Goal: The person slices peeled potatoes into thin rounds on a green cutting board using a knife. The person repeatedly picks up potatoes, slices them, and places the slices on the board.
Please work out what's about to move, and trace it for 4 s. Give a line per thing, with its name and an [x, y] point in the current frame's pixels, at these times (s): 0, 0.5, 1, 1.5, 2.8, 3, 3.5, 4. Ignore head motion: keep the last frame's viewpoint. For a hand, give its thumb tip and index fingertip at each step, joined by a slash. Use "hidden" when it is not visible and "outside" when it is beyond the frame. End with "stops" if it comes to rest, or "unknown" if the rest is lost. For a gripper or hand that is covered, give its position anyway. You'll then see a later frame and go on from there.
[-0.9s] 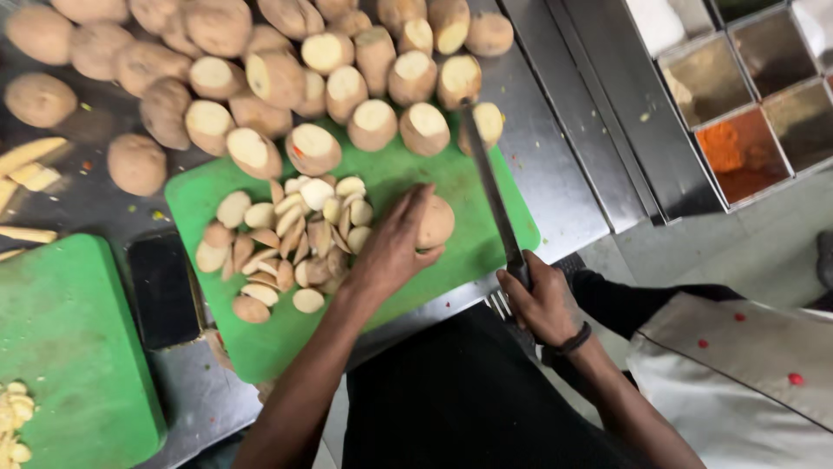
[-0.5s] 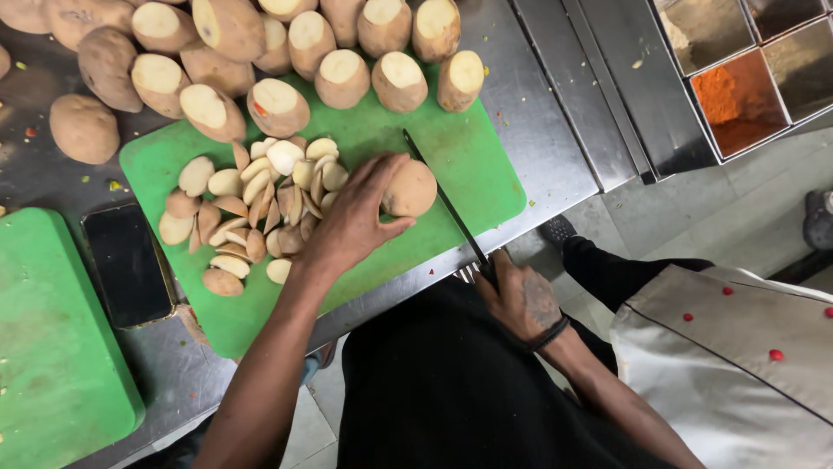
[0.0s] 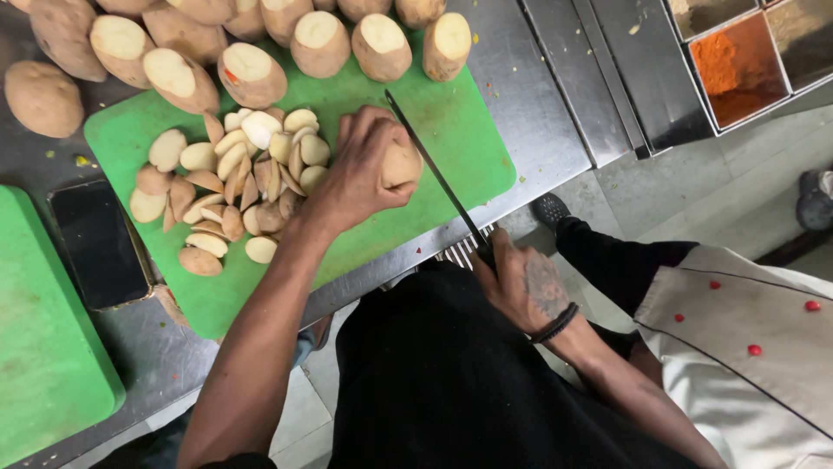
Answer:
long kitchen knife: [441, 180] [433, 175] [446, 204] [437, 191] [438, 205] [454, 196] [496, 145] [509, 119]
brown potato: [397, 162] [402, 164] [396, 164] [386, 170] [380, 184] [363, 193] [350, 77] [356, 97]
left hand: [408, 187]/[404, 139] [407, 190]/[406, 146] [410, 184]/[400, 137] [397, 202]/[359, 152] [400, 204]/[379, 158] [384, 222]/[356, 170] [368, 118]/[358, 68] [371, 200]/[362, 177]
right hand: [479, 260]/[498, 250] [462, 245]/[484, 244] [473, 265]/[492, 261] [468, 259]/[487, 253] [470, 275]/[484, 282] [480, 272]/[491, 278] [500, 229]/[504, 236] [504, 197]/[508, 207]

